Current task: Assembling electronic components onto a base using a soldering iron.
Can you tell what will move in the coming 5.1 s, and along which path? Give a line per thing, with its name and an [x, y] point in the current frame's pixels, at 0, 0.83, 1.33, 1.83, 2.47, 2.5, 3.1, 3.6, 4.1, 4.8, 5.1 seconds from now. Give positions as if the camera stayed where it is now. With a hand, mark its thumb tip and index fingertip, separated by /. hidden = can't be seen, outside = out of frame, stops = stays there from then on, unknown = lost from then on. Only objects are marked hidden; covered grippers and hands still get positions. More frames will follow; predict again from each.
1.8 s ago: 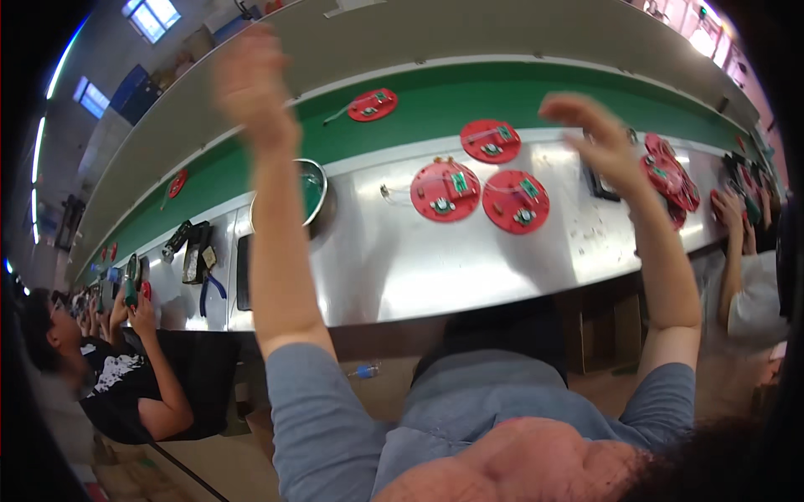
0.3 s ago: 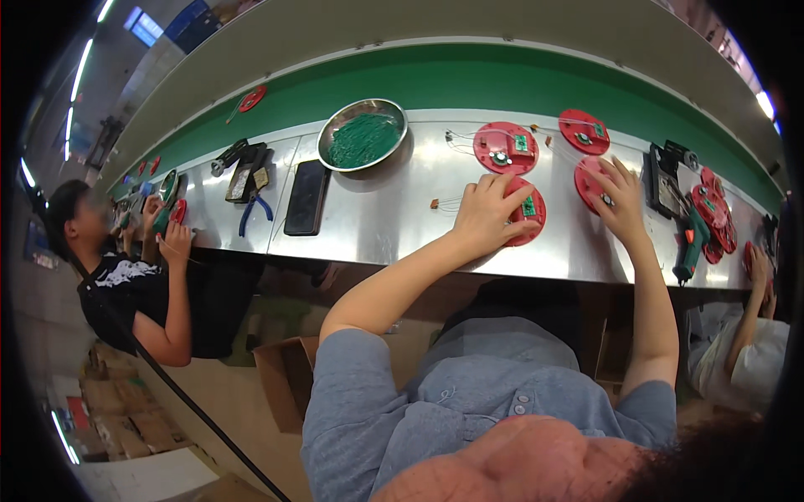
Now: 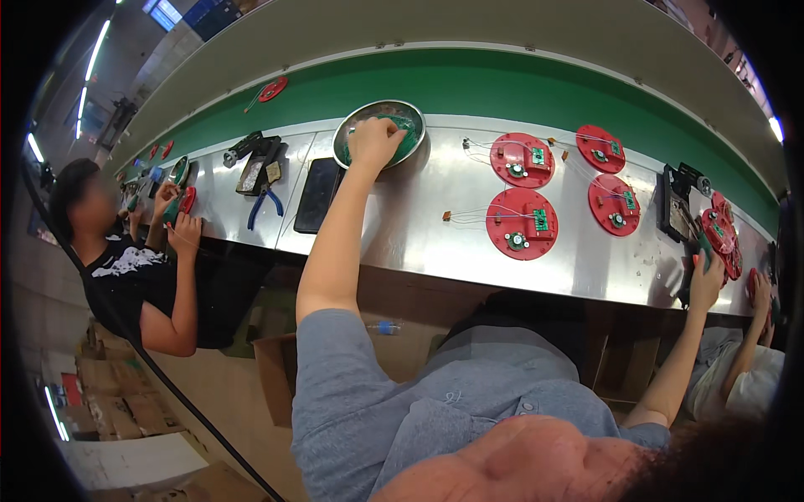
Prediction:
green soldering gun: [701, 251] [709, 252] [707, 259] [668, 243] [595, 155] [594, 151] [601, 148] [590, 144] [580, 137] [607, 151] [602, 152]
bunch of green wires: hidden [378, 124] [382, 122] [378, 120] [426, 120] [438, 120] [528, 156] [532, 167] [523, 181] [534, 201] [532, 203]
left hand: [407, 138]/[398, 133] [381, 122]/[378, 117] [381, 119]/[382, 114] [378, 114]/[378, 111] [417, 108]/[423, 109] [431, 110]/[437, 112] [524, 155]/[531, 155] [528, 166]/[534, 165] [536, 164]/[543, 170] [545, 189]/[547, 200] [550, 184]/[552, 197]
right hand: [703, 251]/[712, 249] [705, 259]/[701, 269] [705, 270]/[691, 261] [668, 252]/[646, 239] [588, 160]/[573, 153] [579, 151]/[566, 145] [590, 139]/[571, 130] [575, 135]/[558, 136] [570, 136]/[551, 139] [597, 154]/[569, 152] [589, 155]/[558, 155]

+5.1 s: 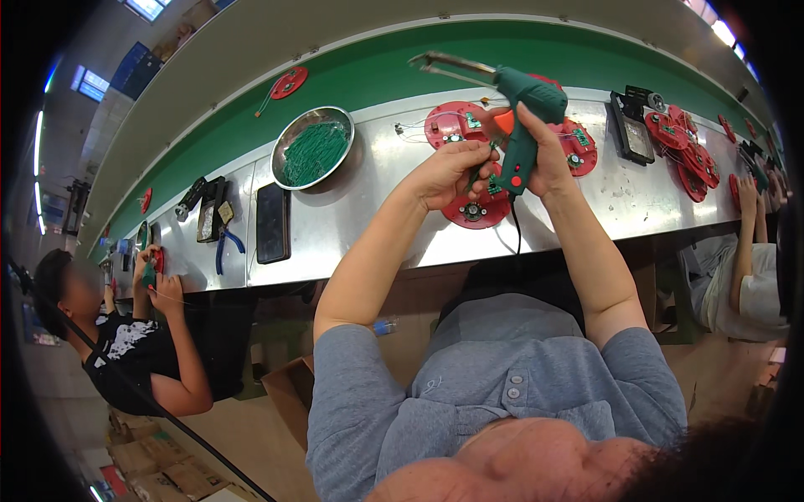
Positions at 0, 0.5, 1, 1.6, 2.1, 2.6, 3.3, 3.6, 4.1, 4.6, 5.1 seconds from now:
green soldering gun: [528, 98] [527, 105] [522, 100] [549, 113] [552, 114] [543, 125] [580, 167] [599, 213] [588, 222] stops
bunch of green wires: [476, 171] [476, 158] [476, 151] [462, 118] [450, 116] [487, 169] [478, 192] [489, 198] stops
left hand: [489, 147]/[496, 159] [482, 144]/[487, 154] [479, 136]/[488, 141] [459, 114]/[469, 111] [460, 113]/[475, 114] [492, 169]/[502, 180] [486, 192]/[485, 183] [493, 195]/[492, 188] stops
right hand: [521, 105]/[488, 115] [501, 127]/[503, 121] [494, 125]/[496, 119] [554, 116]/[523, 108] [549, 112]/[522, 110] [507, 160]/[512, 137] [569, 178]/[548, 176] [583, 230]/[573, 207] [575, 243]/[570, 231] stops

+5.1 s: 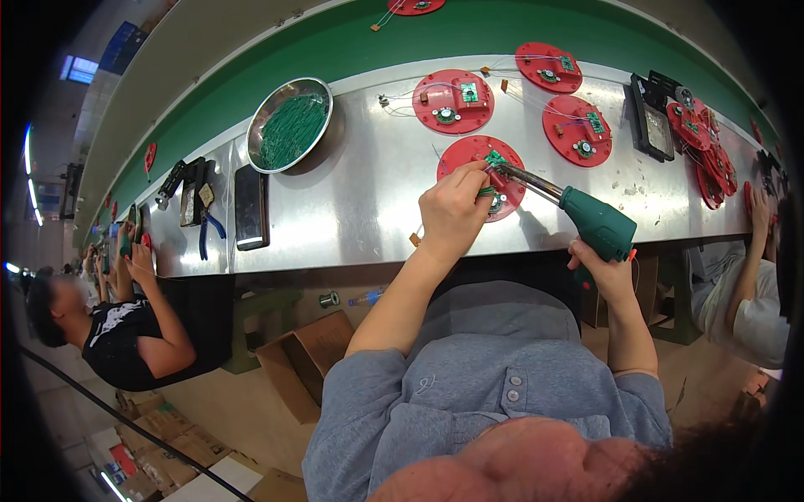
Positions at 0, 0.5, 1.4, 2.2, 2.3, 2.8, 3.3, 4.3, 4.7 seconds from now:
green soldering gun: [597, 223] [605, 211] [669, 209] [671, 203] [670, 206] [666, 200] [582, 178] [579, 184] [605, 208]
bunch of green wires: [485, 191] [485, 192] hidden hidden hidden hidden [499, 220] [489, 224] [485, 189]
red disc base with circuit board: [416, 5] [416, 5] outside outside outside [537, 102] stops
left hand: [483, 188]/[484, 183] [483, 188]/[484, 182] outside [501, 5]/outside [503, 2]/outside [544, 119]/[528, 81] [516, 223]/[525, 241] [514, 220]/[513, 205] [490, 185]/[488, 175]
right hand: [573, 246]/[575, 234] [583, 229]/[577, 210] [661, 223]/[641, 211] [666, 216]/[648, 204] [665, 220]/[646, 207] [655, 207]/[637, 197] [553, 202]/[546, 185] [525, 208]/[540, 179] [582, 223]/[571, 200]

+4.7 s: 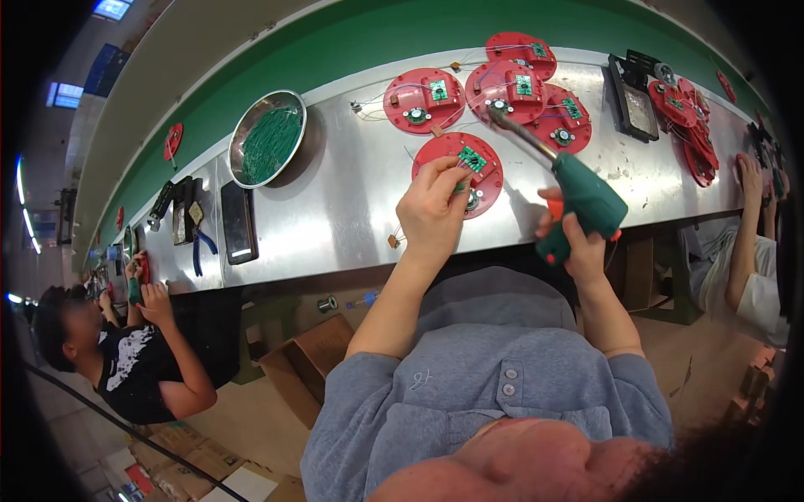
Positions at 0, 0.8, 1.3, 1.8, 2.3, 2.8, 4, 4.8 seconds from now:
green soldering gun: [587, 196] [584, 222] [582, 220] [595, 211] [632, 200] [656, 196] [539, 174] [571, 223]
bunch of green wires: [461, 187] [461, 183] [461, 181] [463, 183] hidden hidden [479, 218] [448, 195]
red disc base with circuit board: [459, 174] [459, 174] [459, 174] [459, 174] [463, 172] [360, 31] [415, 26] [415, 26]
left hand: [466, 182]/[463, 173] [461, 187]/[462, 174] [462, 186]/[462, 174] [462, 187]/[463, 178] [483, 181]/[451, 155] [404, 51]/[383, 26] [479, 226]/[489, 227] [447, 196]/[445, 188]
right hand: [564, 214]/[552, 190] [563, 243]/[560, 228] [558, 242]/[560, 228] [570, 232]/[565, 216] [611, 218]/[595, 205] [639, 207]/[621, 198] [493, 213]/[502, 178] [551, 243]/[542, 220]

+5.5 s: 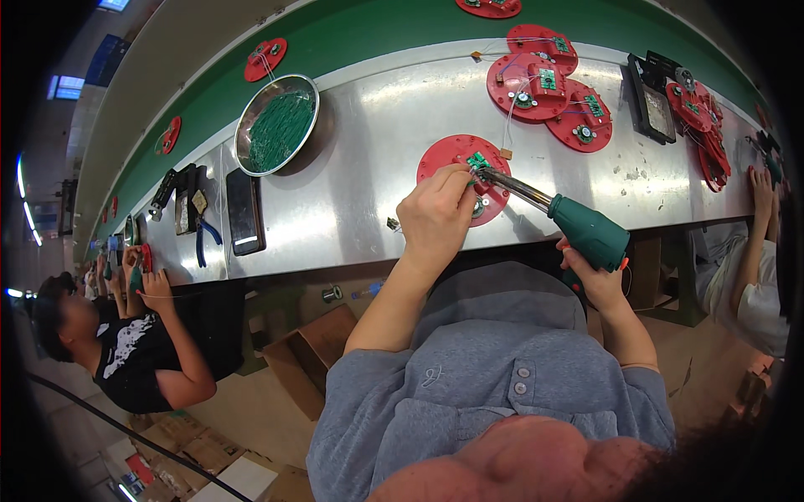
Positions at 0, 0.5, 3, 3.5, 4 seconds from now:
green soldering gun: [589, 231] [589, 229] [589, 238] [588, 234] [606, 231]

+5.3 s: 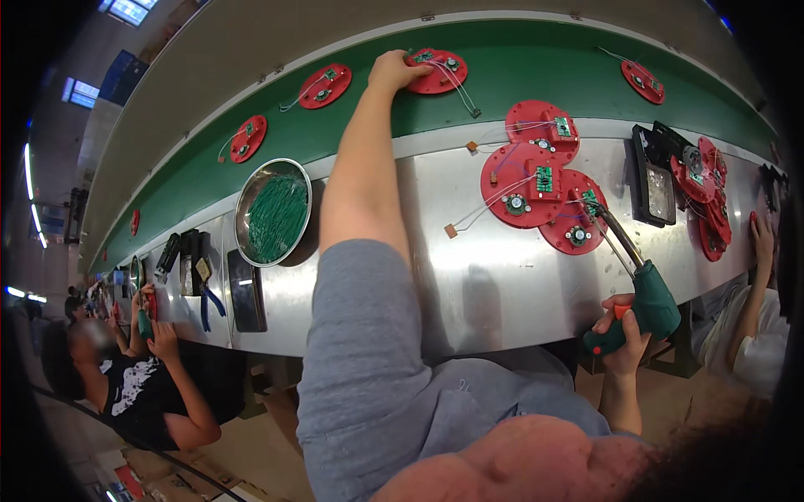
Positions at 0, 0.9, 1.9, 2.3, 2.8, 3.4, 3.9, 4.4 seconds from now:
green soldering gun: [653, 301] [559, 294] [576, 311] [583, 347] [584, 348] [596, 349] [575, 306] [544, 291]
bunch of green wires: hidden [467, 340] [466, 316] [468, 304] [474, 305] [475, 308] [470, 303] [479, 333]
red disc base with circuit board: [436, 72] [465, 302] stops
left hand: [432, 70]/[407, 61] [470, 347]/[482, 356] [467, 315]/[468, 309] [466, 304]/[468, 294] [466, 305]/[471, 296] [465, 306]/[473, 297] [464, 305]/[470, 297] [483, 339]/[491, 353]
right hand: [630, 311]/[620, 297] [518, 322]/[520, 297] [537, 330]/[536, 302] [557, 362]/[558, 340] [556, 364]/[560, 355] [560, 369]/[565, 350] [547, 324]/[539, 308] [500, 333]/[503, 301]

